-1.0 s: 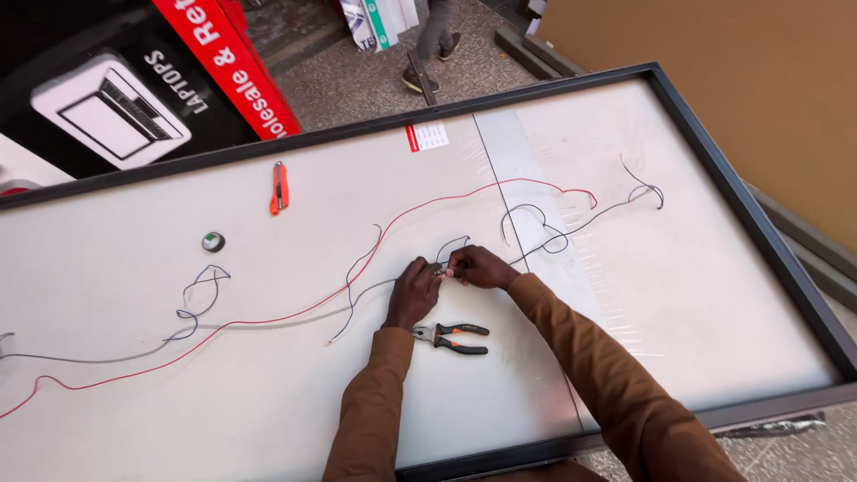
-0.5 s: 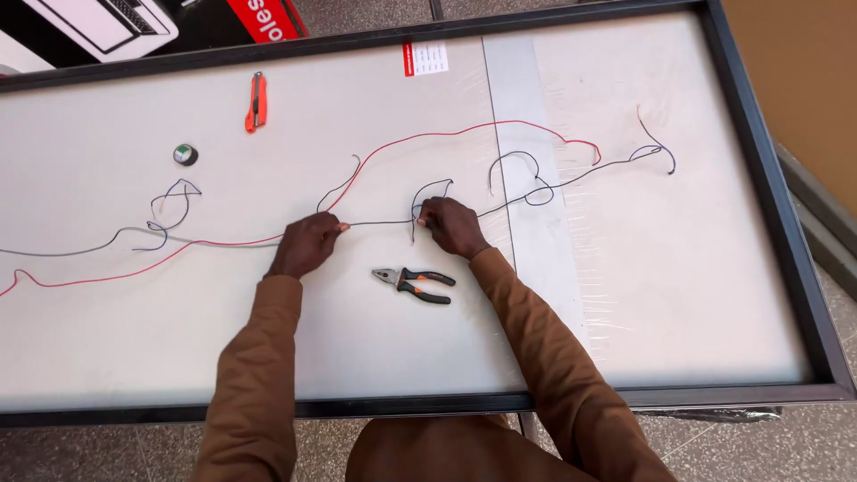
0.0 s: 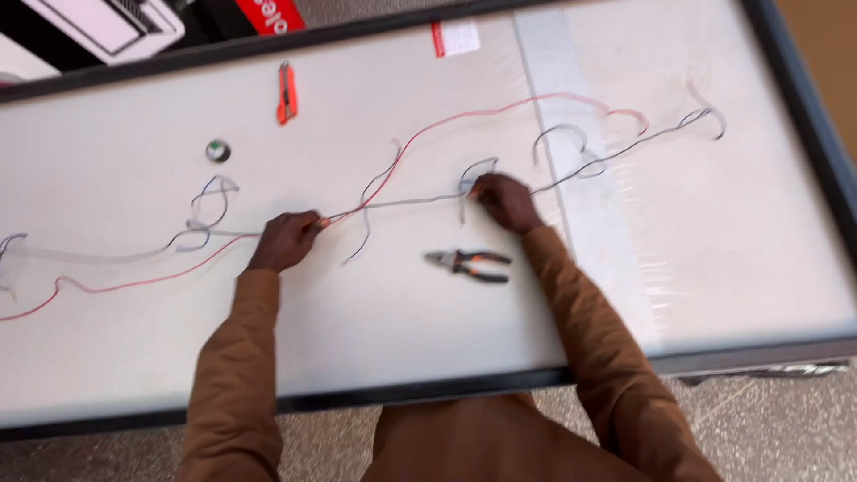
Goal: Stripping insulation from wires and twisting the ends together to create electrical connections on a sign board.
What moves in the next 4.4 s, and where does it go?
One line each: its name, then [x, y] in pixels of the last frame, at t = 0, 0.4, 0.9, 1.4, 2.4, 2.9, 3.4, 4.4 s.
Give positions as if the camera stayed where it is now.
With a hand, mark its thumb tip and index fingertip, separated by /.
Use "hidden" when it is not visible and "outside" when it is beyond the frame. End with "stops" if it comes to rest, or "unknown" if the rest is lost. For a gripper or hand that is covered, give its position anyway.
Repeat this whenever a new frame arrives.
pliers with black and orange handles: [467, 264] [438, 244] [425, 258] [350, 267] [346, 268] [290, 245] [276, 231] [277, 233]
long red wire: [325, 220] [317, 207] [318, 214] [304, 217] [272, 216] [256, 217] [260, 226] [247, 234]
black wire with blue leads: [335, 216] [324, 205] [328, 213] [315, 214] [281, 214] [264, 213] [269, 214] [257, 218]
left hand: [322, 223]/[325, 227] [311, 219]/[324, 204] [309, 230]/[323, 215] [318, 225]/[316, 218] [271, 219]/[268, 221] [255, 217]/[250, 218] [261, 224]/[256, 222] [224, 208]/[230, 195]
right hand: [472, 193]/[474, 194] [447, 247]/[455, 208] [425, 267]/[430, 248] [349, 275]/[355, 247] [348, 271]/[352, 248] [295, 253]/[296, 234] [283, 243]/[285, 226] [290, 248]/[285, 232]

